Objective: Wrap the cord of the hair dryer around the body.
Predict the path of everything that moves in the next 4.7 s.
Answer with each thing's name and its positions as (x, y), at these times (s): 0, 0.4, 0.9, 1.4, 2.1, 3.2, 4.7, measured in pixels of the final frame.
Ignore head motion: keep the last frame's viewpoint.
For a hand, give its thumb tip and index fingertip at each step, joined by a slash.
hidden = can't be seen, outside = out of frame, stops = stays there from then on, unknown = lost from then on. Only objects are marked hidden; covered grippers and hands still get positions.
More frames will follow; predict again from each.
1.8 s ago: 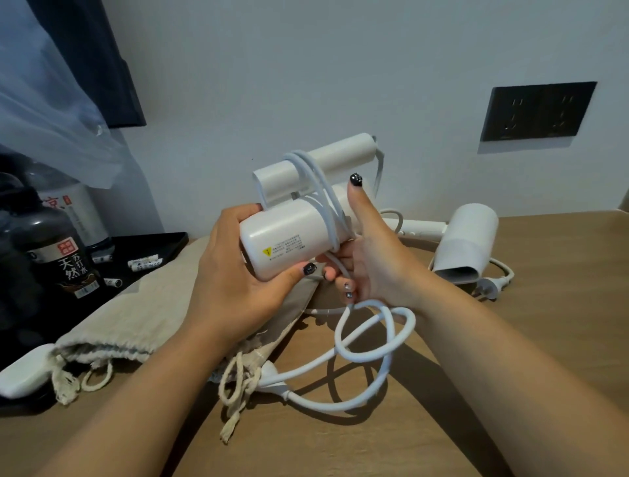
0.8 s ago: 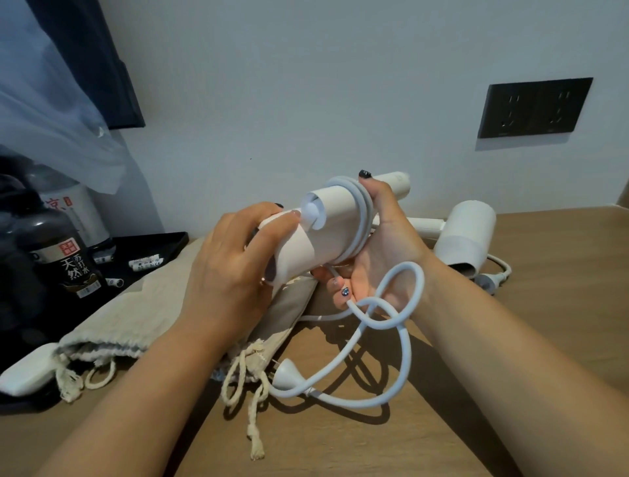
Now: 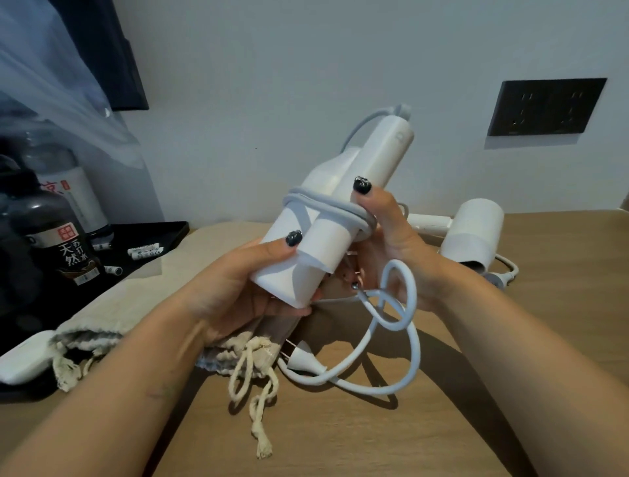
white folded hair dryer with cord: (327, 214) (311, 203) (270, 193) (253, 192) (254, 186) (288, 222) (326, 216)
left hand: (301, 267)/(320, 248) (294, 267)/(325, 241) (277, 244)/(276, 229) (255, 235)/(264, 230) (238, 226)/(283, 210) (290, 257)/(278, 240) (300, 216)/(288, 224)
right hand: (349, 192)/(314, 229) (351, 186)/(304, 224) (334, 157)/(328, 210) (456, 177)/(443, 179) (291, 281)/(280, 286) (343, 198)/(319, 259) (339, 193)/(315, 240)

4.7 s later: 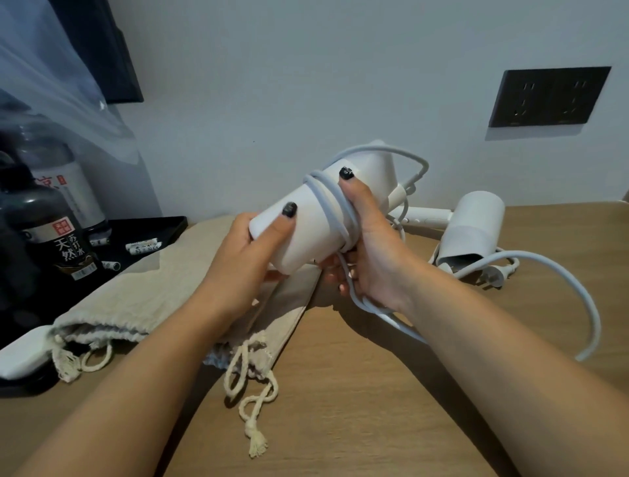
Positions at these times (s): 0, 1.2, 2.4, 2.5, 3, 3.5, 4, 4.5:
white folded hair dryer with cord: (324, 208) (315, 210) (321, 209) (325, 211) (329, 208) (326, 198) (308, 218) (254, 197)
left hand: (298, 208)/(286, 217) (308, 223)/(271, 206) (300, 267)/(283, 200) (292, 265)/(293, 203) (307, 249)/(300, 198) (265, 265)/(302, 221) (308, 278)/(316, 257) (267, 252)/(258, 231)
right hand: (336, 185)/(314, 233) (332, 191)/(318, 264) (334, 180)/(313, 261) (340, 173)/(302, 243) (340, 167)/(305, 207) (326, 192)/(306, 224) (309, 217)/(305, 262) (328, 234)/(334, 254)

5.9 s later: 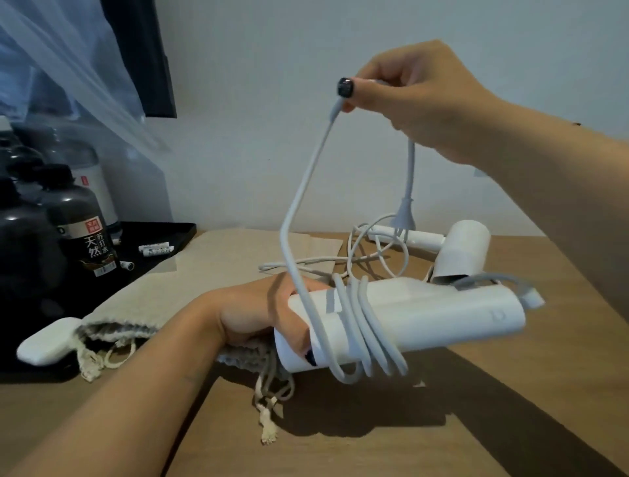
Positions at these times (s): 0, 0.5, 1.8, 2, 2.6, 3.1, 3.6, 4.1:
white folded hair dryer with cord: (383, 317) (369, 265) (288, 196) (282, 192) (311, 211) (322, 222) (324, 213) (336, 221)
left hand: (321, 353)/(347, 313) (301, 317)/(353, 307) (291, 234)/(295, 226) (288, 234)/(280, 226) (309, 255)/(277, 210) (321, 260)/(285, 206) (318, 260)/(282, 194) (322, 277)/(280, 190)
right hand: (343, 83)/(345, 104) (409, 197)/(408, 205) (358, 236)/(353, 252) (361, 238)/(357, 255) (367, 225)/(354, 255) (348, 257)/(354, 225) (365, 237)/(363, 213) (342, 265)/(362, 227)

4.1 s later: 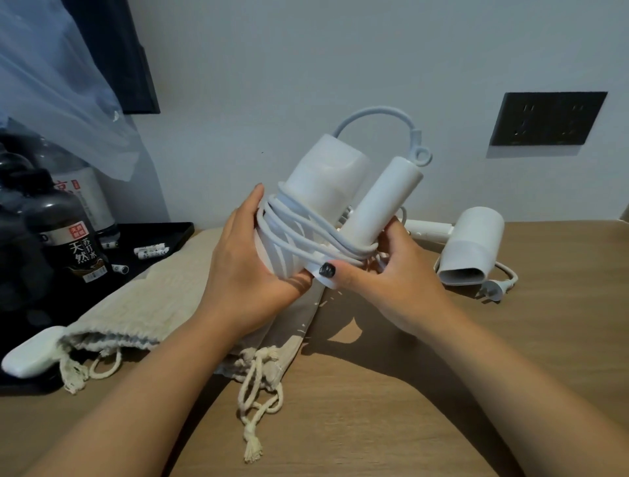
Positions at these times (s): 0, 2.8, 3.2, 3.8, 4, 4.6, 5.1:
white folded hair dryer with cord: (324, 216) (296, 189) (286, 194) (316, 216) (325, 218) (315, 220) (319, 216)
left hand: (314, 276)/(265, 185) (286, 269)/(318, 243) (291, 238)/(306, 231) (325, 270)/(328, 251) (336, 281)/(332, 256) (313, 281)/(326, 247) (314, 285)/(336, 252)
right hand: (327, 266)/(352, 221) (359, 240)/(345, 237) (337, 260)/(338, 223) (343, 230)/(342, 228) (364, 220)/(361, 219) (341, 222)/(332, 235) (359, 228)/(373, 287)

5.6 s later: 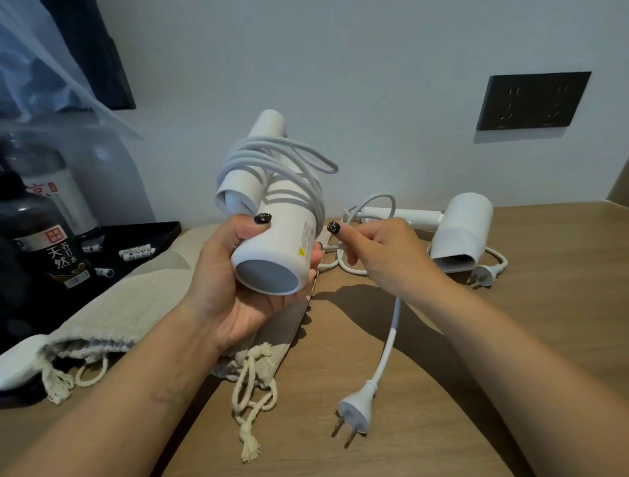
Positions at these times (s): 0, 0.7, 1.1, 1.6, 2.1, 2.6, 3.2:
white folded hair dryer with cord: (275, 197) (305, 215) (324, 224) (309, 246) (284, 227) (300, 238) (331, 265)
left hand: (275, 231)/(303, 222) (312, 271)/(283, 222) (324, 285)/(283, 197) (309, 279)/(315, 240) (289, 253)/(280, 216) (307, 278)/(289, 224) (337, 299)/(330, 246)
right hand: (331, 219)/(348, 264) (344, 203)/(332, 262) (320, 234)/(332, 258) (329, 260)/(333, 252) (368, 247)/(353, 235) (476, 133)/(414, 147) (395, 190)/(387, 186)

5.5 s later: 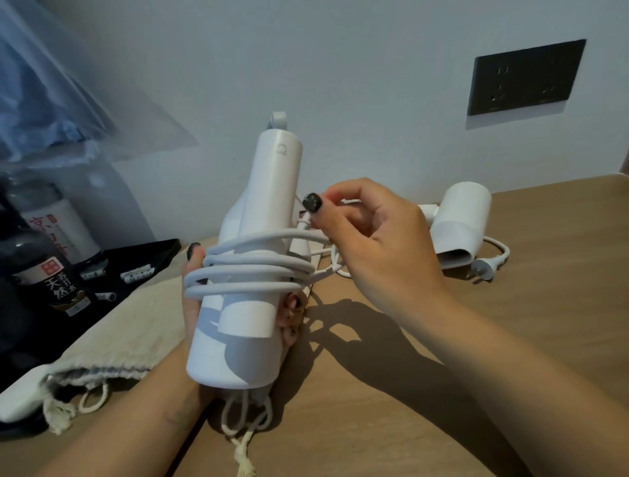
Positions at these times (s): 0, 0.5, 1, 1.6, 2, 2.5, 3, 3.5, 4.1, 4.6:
white folded hair dryer with cord: (254, 264) (272, 252) (338, 297) (327, 308) (313, 308) (305, 305) (307, 305) (302, 309) (303, 305) (304, 302)
right hand: (310, 200)/(317, 201) (301, 256)/(309, 197) (330, 257)/(333, 233) (316, 257)/(318, 236) (309, 285)/(311, 243) (296, 261)/(344, 277) (309, 250)/(325, 261) (298, 258)/(327, 256) (300, 315)/(285, 247) (302, 335)/(289, 250)

